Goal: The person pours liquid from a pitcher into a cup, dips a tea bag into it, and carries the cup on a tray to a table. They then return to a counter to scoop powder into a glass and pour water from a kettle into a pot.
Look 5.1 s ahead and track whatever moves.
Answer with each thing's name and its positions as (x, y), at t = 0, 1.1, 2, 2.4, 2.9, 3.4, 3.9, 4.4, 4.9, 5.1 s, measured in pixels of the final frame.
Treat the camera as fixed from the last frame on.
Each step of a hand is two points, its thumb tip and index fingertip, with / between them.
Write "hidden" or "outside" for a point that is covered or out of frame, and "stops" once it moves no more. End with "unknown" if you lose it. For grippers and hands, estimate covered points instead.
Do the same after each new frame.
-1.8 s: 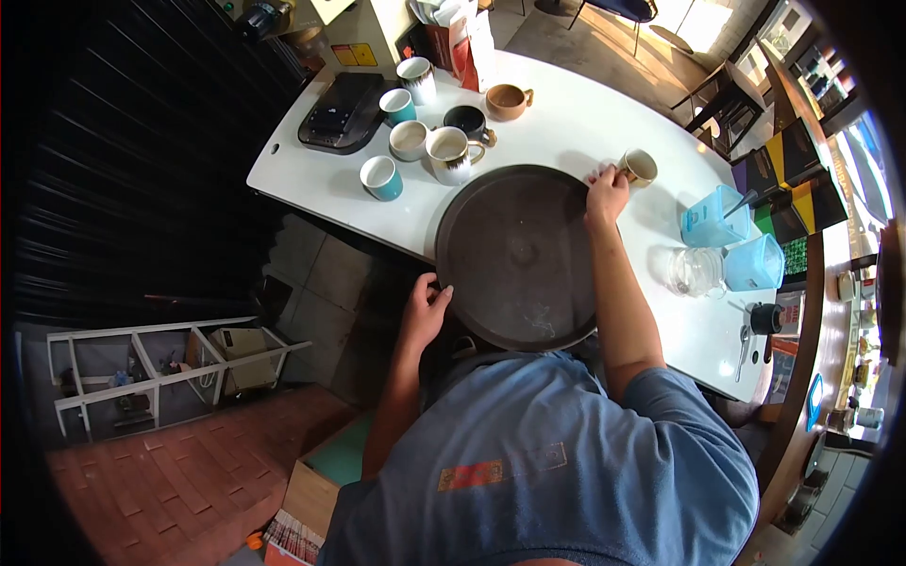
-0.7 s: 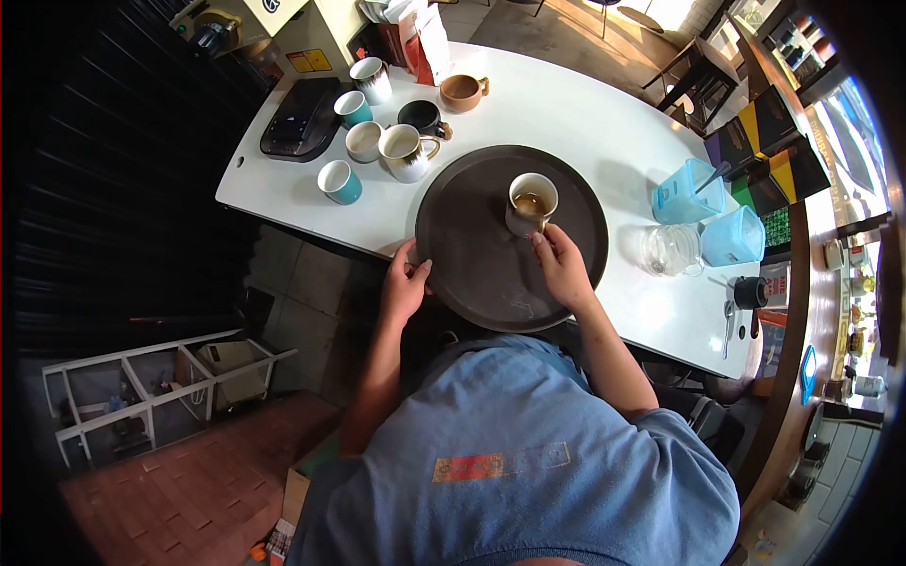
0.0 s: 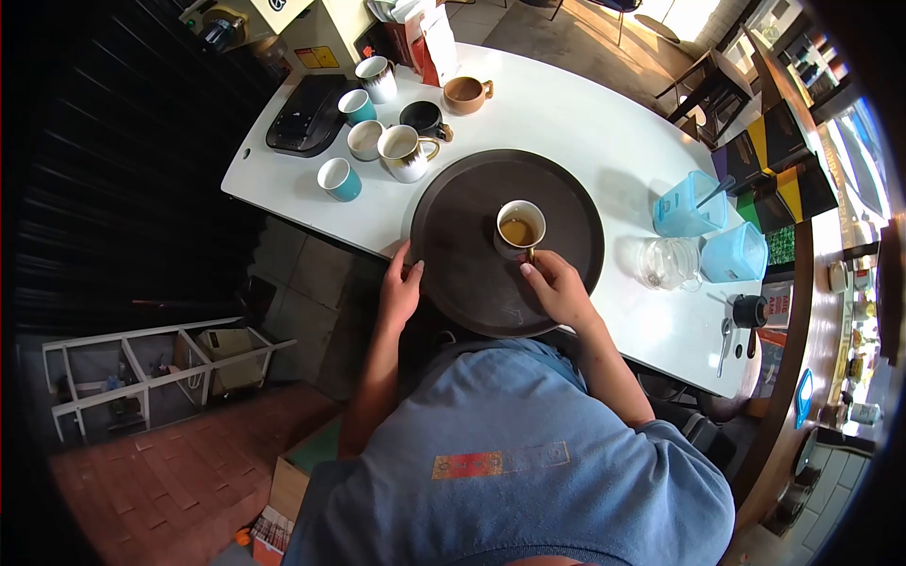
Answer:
round dark brown tray: (507, 243) (504, 253) (254, 364) (200, 346) (163, 258) (166, 183) (184, 134) (216, 87) (242, 61) (253, 46)
cream mug with gold handle: (520, 229) (510, 247) (254, 349) (196, 342) (159, 258) (168, 177) (187, 129) (218, 85) (241, 61) (251, 47)
left hand: (422, 260)/(410, 239) (426, 274)/(396, 269) (214, 389)/(200, 381) (186, 383)/(178, 383) (148, 302)/(145, 302) (147, 202)/(144, 201) (169, 129)/(173, 123) (207, 77)/(212, 73) (249, 40)/(257, 37) (263, 25)/(272, 22)
right hand: (531, 259)/(529, 261) (590, 216)/(590, 209) (302, 301)/(312, 283) (211, 287)/(211, 258) (176, 202)/(182, 186) (191, 146)/(201, 132) (205, 124)/(221, 112) (227, 94)/(244, 83) (234, 78)/(248, 78) (242, 67)/(251, 64)

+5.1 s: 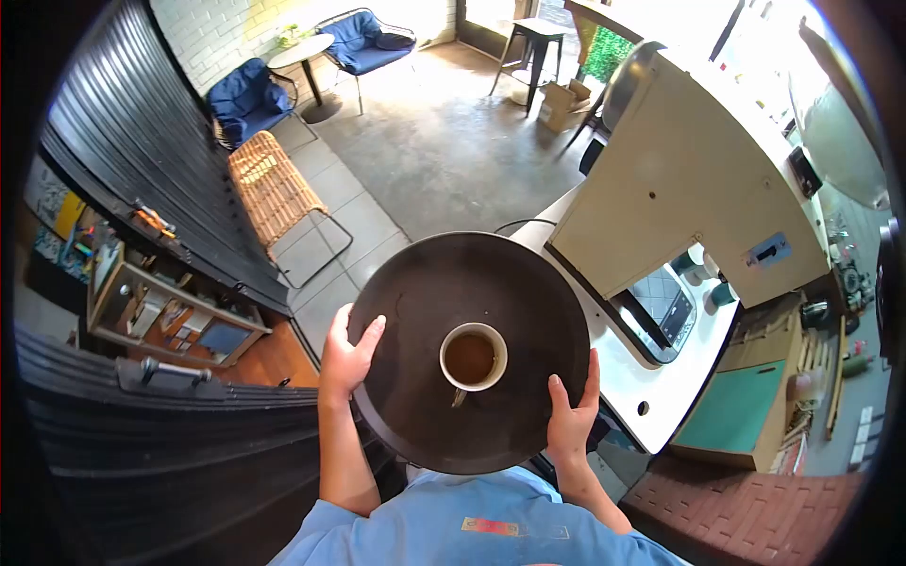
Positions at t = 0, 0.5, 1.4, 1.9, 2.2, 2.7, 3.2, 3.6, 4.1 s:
round dark brown tray: (469, 352) (402, 279) (340, 135) (343, 89) (334, 75) (315, 56) (316, 45) (306, 41) (271, 53)
cream mug with gold handle: (473, 357) (394, 271) (340, 119) (345, 77) (332, 66) (315, 49) (313, 22) (311, 15) (306, 26)
left hand: (381, 317)/(368, 303) (322, 248)/(310, 242) (291, 129)/(295, 135) (292, 100)/(299, 107) (290, 96)/(297, 102) (281, 68)/(289, 70) (289, 54)/(295, 56) (284, 49)/(289, 52) (256, 56)/(257, 61)
right hand: (556, 377)/(592, 345) (485, 299)/(523, 270) (413, 127)/(425, 115) (401, 68)/(406, 63) (375, 46)/(380, 44) (326, 30)/(328, 28) (317, 27)/(315, 32) (316, 19)/(317, 23) (311, 29)/(311, 33)

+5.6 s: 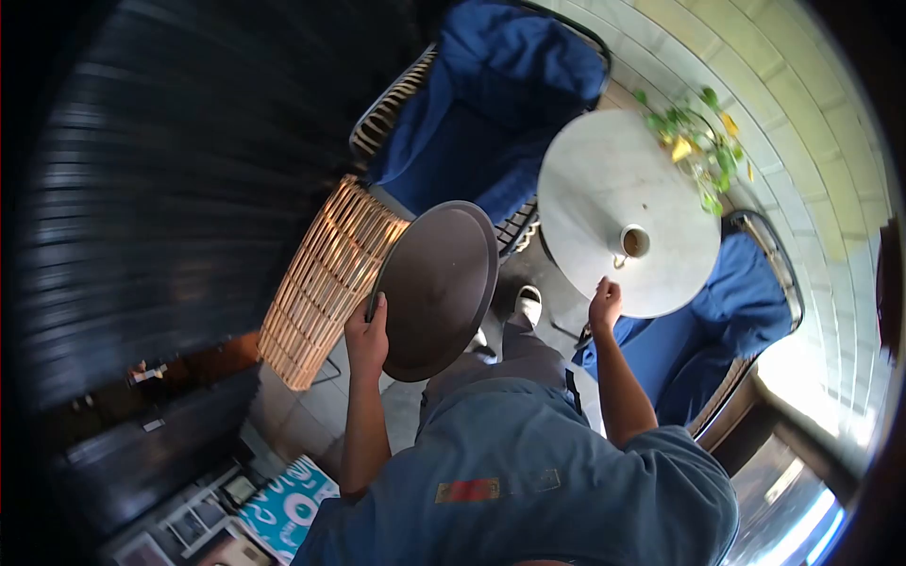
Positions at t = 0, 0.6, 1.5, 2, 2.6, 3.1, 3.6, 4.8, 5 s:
round dark brown tray: (433, 290) (290, 422) (221, 476) (201, 467) (180, 469) (175, 473) (185, 490) (203, 521) (201, 520)
left hand: (379, 293)/(380, 292) (276, 471)/(289, 480) (241, 525)/(244, 513) (222, 507)/(225, 497) (195, 497)/(196, 488) (193, 506)/(199, 501) (204, 517)/(208, 511) (215, 536)/(223, 536) (216, 536)/(220, 533)
right hand: (601, 274)/(599, 281) (322, 350)/(319, 349) (201, 430)/(206, 425) (182, 435)/(185, 429) (172, 453)/(168, 444) (164, 456)/(160, 450) (169, 468)/(170, 465) (189, 508)/(191, 507) (187, 507)/(188, 506)

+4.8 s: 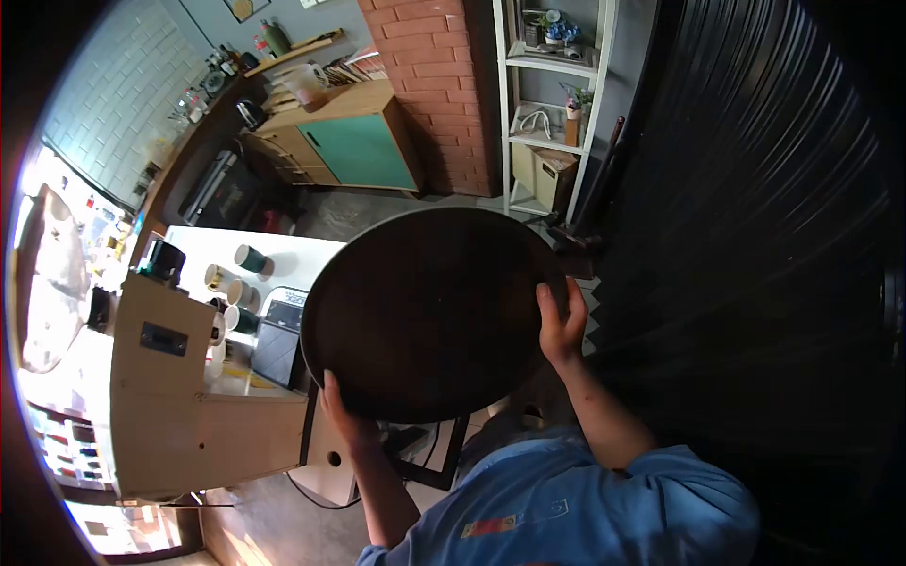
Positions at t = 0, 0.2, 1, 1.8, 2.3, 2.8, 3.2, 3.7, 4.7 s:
round dark brown tray: (435, 314) (453, 271) (554, 99) (385, 85) (327, 105) (315, 92) (333, 96) (348, 92) (352, 85)
left hand: (327, 373)/(336, 349) (347, 322)/(365, 307) (446, 139)/(453, 140) (327, 139)/(335, 140) (292, 156)/(290, 164) (282, 123)/(284, 130) (307, 112)/(311, 122) (327, 100)/(330, 111) (345, 93)/(351, 89)
right hand: (543, 282)/(543, 278) (562, 257)/(564, 249) (626, 120)/(623, 124) (446, 78)/(448, 82) (370, 93)/(376, 93) (354, 83)/(359, 84) (367, 91)/(379, 90) (374, 94)/(393, 95) (386, 101)/(400, 104)

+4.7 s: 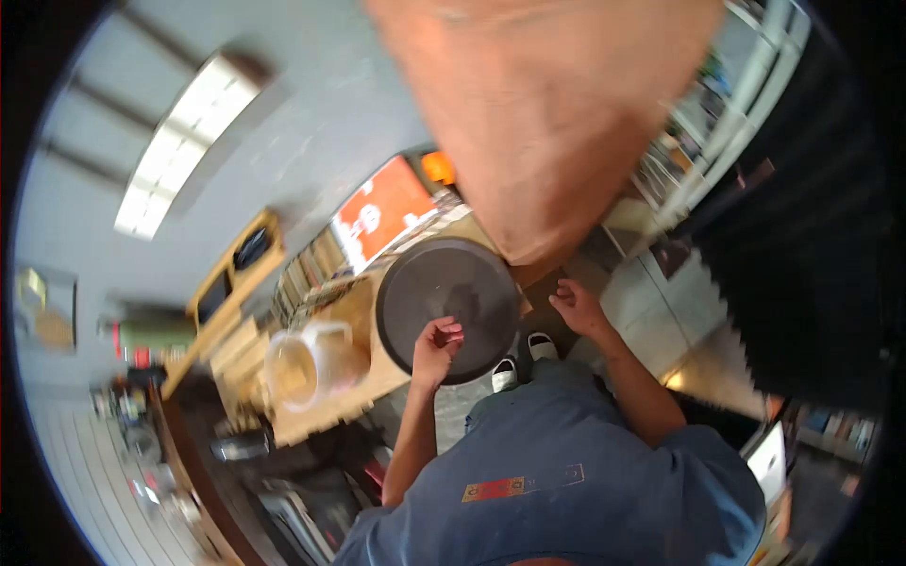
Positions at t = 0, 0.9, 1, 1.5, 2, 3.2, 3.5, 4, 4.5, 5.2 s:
left hand: (458, 337)/(453, 317) (755, 311)/(761, 297) (779, 316)/(786, 304) (827, 335)/(832, 335) (836, 407)/(836, 415) (799, 541)/(796, 546) (787, 552)/(783, 558) unknown
right hand: (551, 295)/(560, 280) (796, 379)/(798, 376) (805, 390)/(808, 388) (813, 417)/(812, 421) (804, 446)/(799, 452) unknown

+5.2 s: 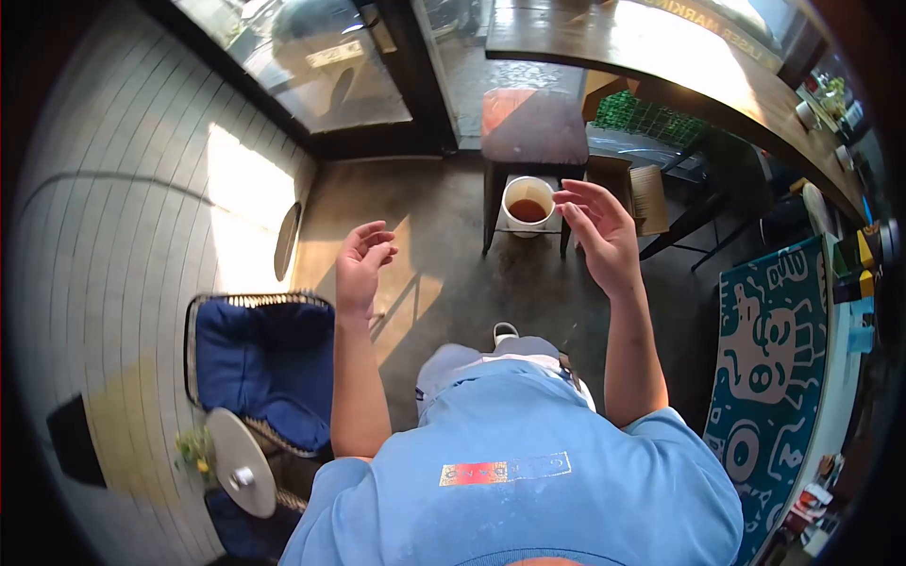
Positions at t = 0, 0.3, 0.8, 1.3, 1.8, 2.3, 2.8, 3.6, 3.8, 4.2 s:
black-framed glass door: (319, 64) (319, 64) (309, 18) (315, 20) (306, 23) (291, 57) (286, 59) (302, 26) (305, 20) (308, 17)
left hand: (386, 242)/(385, 222) (397, 100)/(400, 91) (377, 24)/(370, 19) (386, 26)/(384, 33) (368, 48)/(367, 57) (329, 95)/(317, 97) (321, 102)/(315, 102) (378, 43)/(376, 49) (384, 35)/(382, 42) (386, 30)/(383, 38)
right hand: (569, 206)/(565, 183) (533, 93)/(538, 78) (419, 38)/(435, 32) (402, 45)/(417, 41) (425, 59)/(438, 56) (442, 72)/(453, 69) (442, 87)/(455, 82) (408, 92)/(428, 89) (399, 90)/(417, 87) (401, 84)/(419, 81)

